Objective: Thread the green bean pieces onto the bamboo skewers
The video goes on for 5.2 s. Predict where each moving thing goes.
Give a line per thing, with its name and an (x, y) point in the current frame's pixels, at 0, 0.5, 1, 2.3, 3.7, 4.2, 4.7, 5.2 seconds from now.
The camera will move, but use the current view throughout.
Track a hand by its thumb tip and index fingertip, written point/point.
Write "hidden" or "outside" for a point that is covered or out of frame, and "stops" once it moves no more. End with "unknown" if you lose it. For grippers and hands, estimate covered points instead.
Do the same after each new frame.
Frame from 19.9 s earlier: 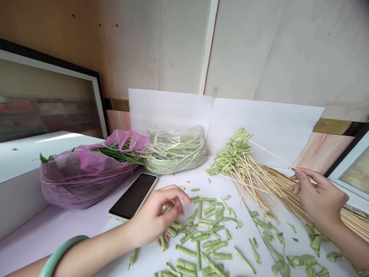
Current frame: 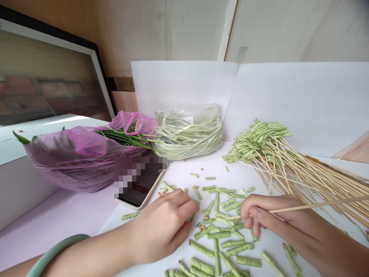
bamboo skewer: hidden (307, 209) (309, 218) (319, 212) (314, 208) (317, 203) (314, 207) (317, 209)
left hand: (188, 222)/(196, 222) (188, 225)/(192, 231) (191, 227)/(193, 231) (191, 232)/(198, 236) (191, 233)/(196, 237) (192, 233)/(199, 236) (190, 233)/(197, 238) (191, 235)/(194, 239)

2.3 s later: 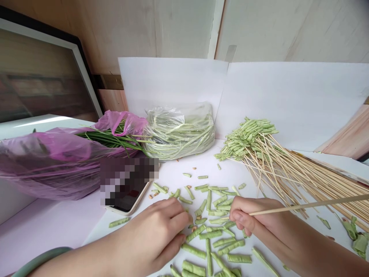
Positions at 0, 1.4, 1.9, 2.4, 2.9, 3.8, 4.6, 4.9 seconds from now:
bamboo skewer: (303, 206) (298, 203) (300, 198) (298, 202) (300, 204) (303, 218) (338, 191) (334, 227)
green bean piece: hidden hidden hidden hidden hidden hidden (212, 211) (210, 225)
left hand: (182, 235)/(189, 238) (182, 236)/(187, 240) (183, 236)/(190, 238) (181, 236)/(189, 241) (182, 238)/(185, 242) (183, 238)/(183, 243) (230, 224)/(219, 226) (231, 244)/(219, 233)
right hand: (234, 212)/(252, 232) (228, 218)/(245, 236) (241, 201)/(249, 225) (236, 209)/(250, 227) (233, 206)/(248, 224) (225, 219)/(229, 227) (264, 195)/(250, 216) (260, 218)/(249, 245)

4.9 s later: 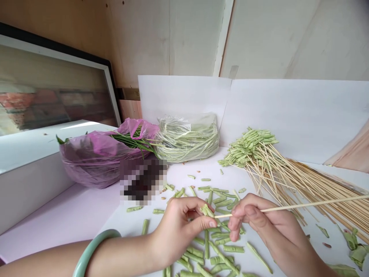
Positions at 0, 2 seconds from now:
bamboo skewer: (293, 207) (269, 234)
green bean piece: (208, 211) (224, 230)
left hand: (223, 223)/(215, 219) (227, 269)/(223, 224)
right hand: (244, 203)/(235, 223) (268, 237)/(257, 250)

